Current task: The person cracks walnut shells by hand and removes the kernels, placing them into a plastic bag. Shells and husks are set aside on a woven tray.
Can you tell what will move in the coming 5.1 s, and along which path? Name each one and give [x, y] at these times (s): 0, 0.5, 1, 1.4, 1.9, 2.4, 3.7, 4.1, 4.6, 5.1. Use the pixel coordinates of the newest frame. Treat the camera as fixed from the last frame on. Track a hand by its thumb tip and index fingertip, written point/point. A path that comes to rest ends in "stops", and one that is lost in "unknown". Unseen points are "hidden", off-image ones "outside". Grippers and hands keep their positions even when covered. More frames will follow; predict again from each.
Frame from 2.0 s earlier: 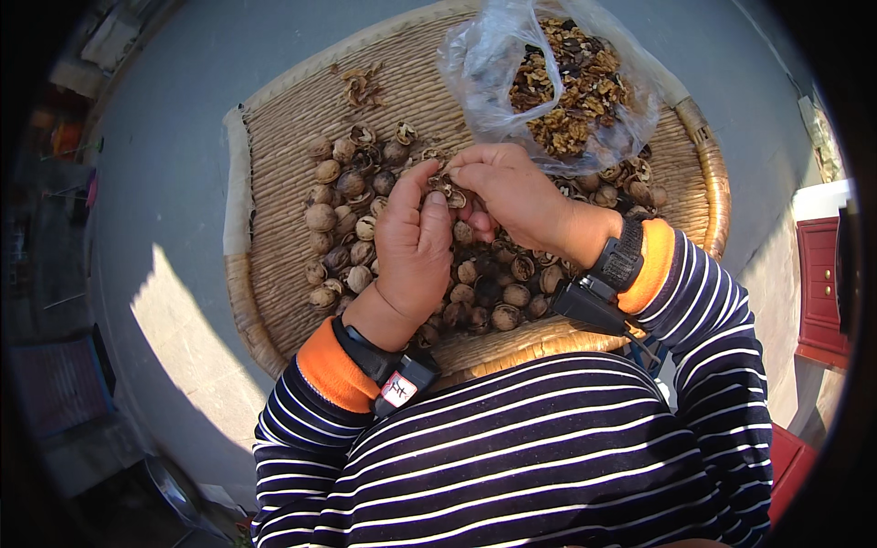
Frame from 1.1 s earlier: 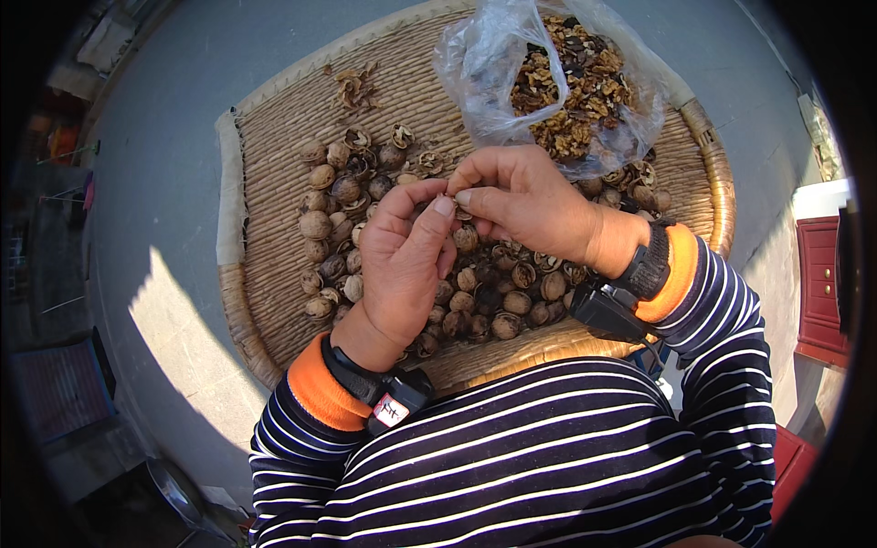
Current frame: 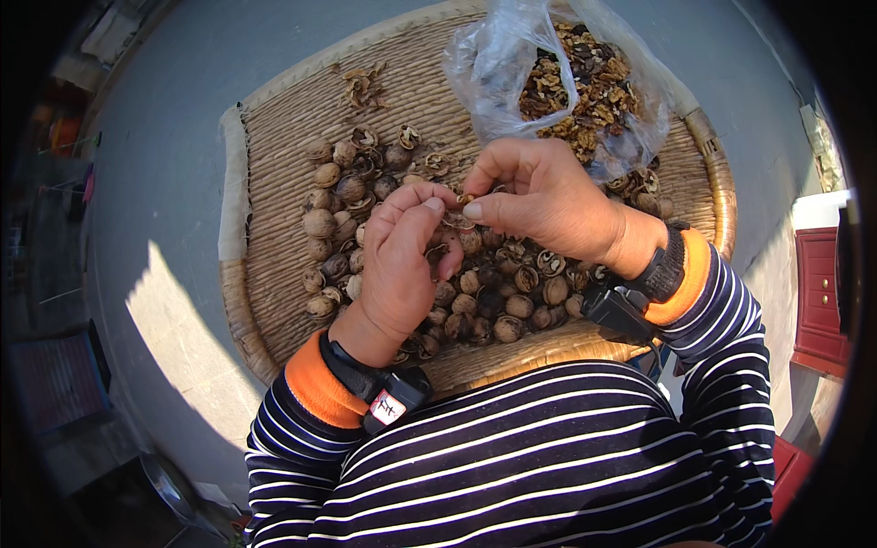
cracked walnut shell pieces: [454, 218] [462, 211] [462, 206] [459, 265] [467, 269] [415, 238] [402, 228] [451, 249] [432, 232] [442, 239]
small walnut kernel piece: [465, 200] [466, 204] [467, 198] [612, 50] hidden hidden hidden hidden hidden hidden
left hand: [443, 202]/[455, 198] [454, 204]/[464, 202] [459, 207]/[466, 206] [473, 225]/[479, 231] [445, 190]/[502, 221] [417, 182]/[443, 185] [395, 169]/[425, 179] [426, 179]/[482, 206] [402, 166]/[457, 186] [423, 175]/[466, 198]
right hand: [473, 211]/[468, 195] [476, 210]/[462, 198] [475, 186]/[468, 200] [621, 46]/[602, 47] [583, 86]/[498, 117] [565, 205]/[549, 200] [523, 199]/[509, 173] [516, 196]/[503, 174] [522, 181]/[505, 170] [511, 177]/[509, 173]

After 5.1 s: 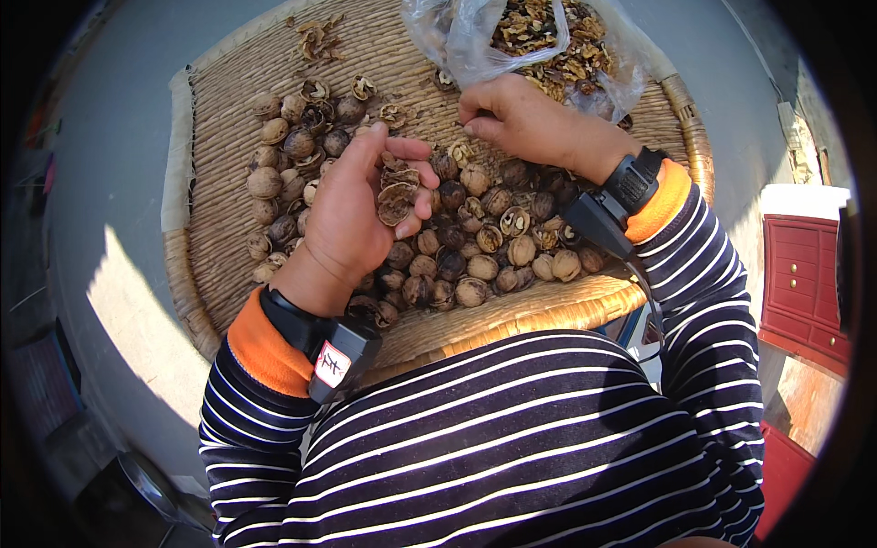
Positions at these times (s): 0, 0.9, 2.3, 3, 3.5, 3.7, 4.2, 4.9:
cracked walnut shell pieces: [397, 195] [397, 210] [431, 226] [395, 201] [422, 211] [411, 205] [404, 203] [407, 210]
left hand: [377, 125]/[424, 150] [411, 146]/[425, 167] [430, 160]/[473, 177] [393, 139]/[427, 151] [418, 151]/[463, 176] [414, 149]/[452, 167] [412, 152]/[439, 165] [420, 159]/[434, 174]
right hand: [474, 131]/[471, 127] [567, 165]/[555, 152] [516, 202]/[488, 176] [550, 193]/[549, 189] [518, 190]/[496, 171] [525, 195]/[510, 184] [530, 193]/[522, 176] [541, 196]/[534, 172]

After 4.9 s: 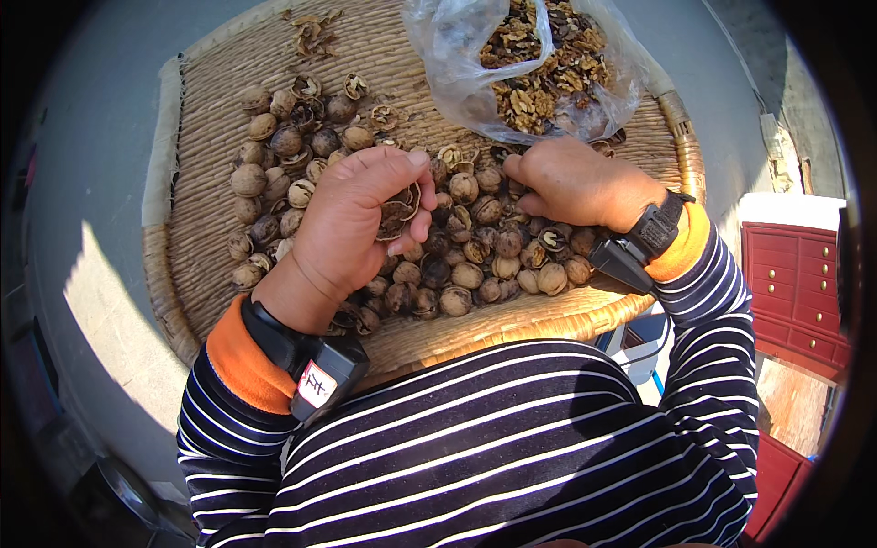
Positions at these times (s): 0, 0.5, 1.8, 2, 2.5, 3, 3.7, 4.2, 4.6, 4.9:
cracked walnut shell pieces: [399, 211] [299, 155] hidden hidden hidden hidden hidden hidden hidden hidden
light brown cracked walnut: hidden [487, 182] [460, 217] [467, 187] [456, 182] [421, 175] [464, 165] [450, 177] [446, 179] [434, 174]
left hand: [414, 158]/[428, 174] [289, 86]/[313, 101] [149, 294]/[150, 222] [478, 177]/[453, 152] [435, 159]/[466, 159] [406, 144]/[442, 146] [447, 182]/[446, 164] [464, 198]/[456, 149] [448, 193]/[447, 138] [436, 186]/[447, 149]
right hand: [531, 203]/[524, 179] [506, 205]/[471, 181] [477, 237]/[446, 205] [481, 221]/[454, 182] [482, 175]/[446, 158] [487, 166]/[450, 136] [479, 171]/[444, 152] [474, 173]/[440, 159] [475, 164]/[444, 150] [485, 142]/[453, 138]

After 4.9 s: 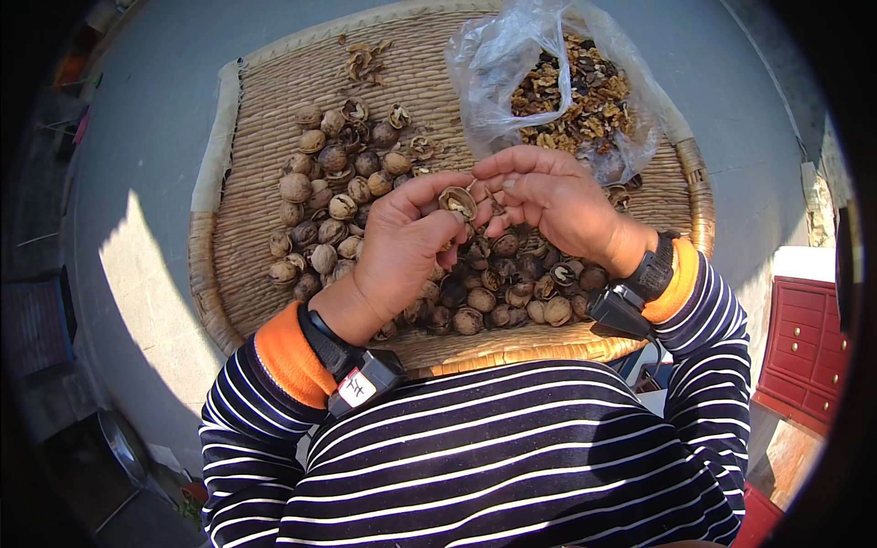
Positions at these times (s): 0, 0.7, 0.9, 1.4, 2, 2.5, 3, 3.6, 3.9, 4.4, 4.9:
light brown cracked walnut: [458, 204] [466, 212] [466, 210] [470, 214] [469, 212] [454, 225] [438, 239] [441, 229] [479, 296] [497, 306] [494, 303]
left hand: [457, 215]/[472, 183] [471, 230]/[478, 195] [473, 228]/[477, 197] [470, 226]/[480, 201] [469, 226]/[480, 193] [462, 234]/[493, 197] [442, 198]/[466, 184] [435, 195]/[458, 187] [495, 265]/[509, 267] [508, 281]/[518, 280] [504, 280]/[512, 279]
right hand: [506, 180]/[478, 174] [481, 220]/[475, 204] [480, 222]/[475, 207] [487, 230]/[486, 213] [484, 227]/[479, 205] [488, 227]/[454, 211] [594, 103]/[577, 75] [533, 168]/[521, 156] [490, 197]/[484, 190] [459, 167]/[444, 161] [453, 170]/[441, 156]

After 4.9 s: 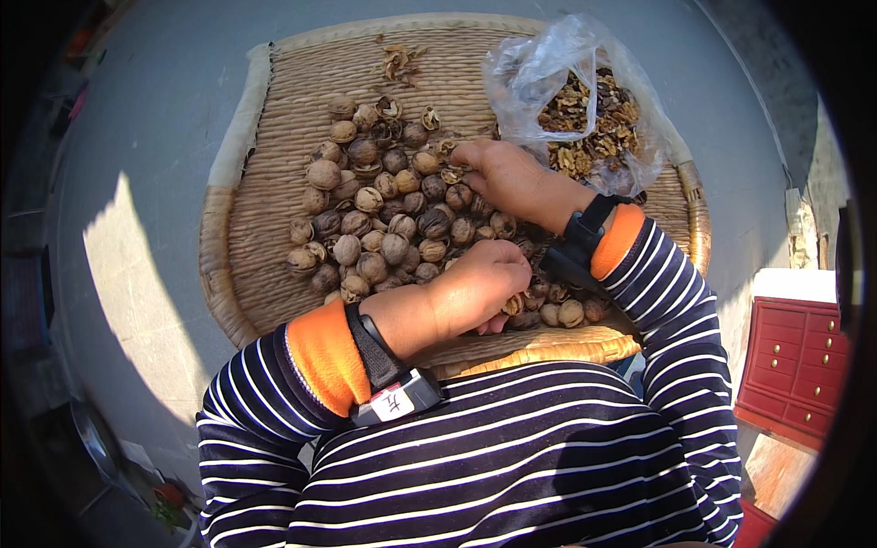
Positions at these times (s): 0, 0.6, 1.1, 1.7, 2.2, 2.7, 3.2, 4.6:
light brown cracked walnut: [514, 303] [509, 276] [481, 225] [483, 214] [507, 195] [502, 176] [499, 182] [490, 171]
left hand: [526, 280]/[531, 281] [513, 249]/[520, 251] [475, 190]/[492, 190] [466, 182]/[491, 177] [465, 181]/[486, 166] [488, 182]/[507, 161] [495, 195]/[507, 166] [462, 178]/[480, 155]
right hand: [473, 177]/[463, 163] [488, 166]/[487, 155] [713, 357]/[712, 359] [511, 221]/[513, 196] [522, 198]/[503, 178] [521, 175]/[507, 156] [522, 180]/[508, 166] [517, 152]/[505, 171]

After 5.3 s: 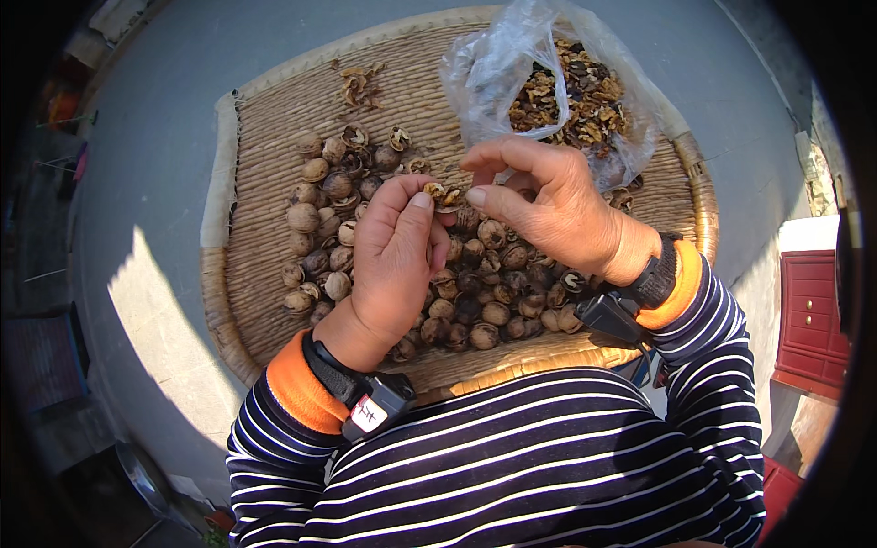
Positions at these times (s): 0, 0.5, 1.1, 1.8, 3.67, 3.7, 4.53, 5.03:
light brown cracked walnut: [443, 196] [446, 205] [450, 209] [468, 225] hidden hidden [456, 213] [457, 222]
golden walnut kernel: [441, 193] [477, 174] hidden hidden hidden hidden hidden hidden
left hand: [422, 193]/[442, 182] [452, 214]/[450, 183] [459, 215]/[463, 189] [477, 238]/[481, 207] [464, 234]/[486, 196] [462, 234]/[484, 199] [458, 221]/[466, 196] [446, 217]/[459, 199]
right hand: [477, 198]/[466, 176] [502, 180]/[496, 174] [599, 86]/[598, 78] [491, 227]/[488, 217] [483, 228]/[457, 225] [482, 229]/[456, 226] [489, 221]/[460, 212] [484, 227]/[450, 203]

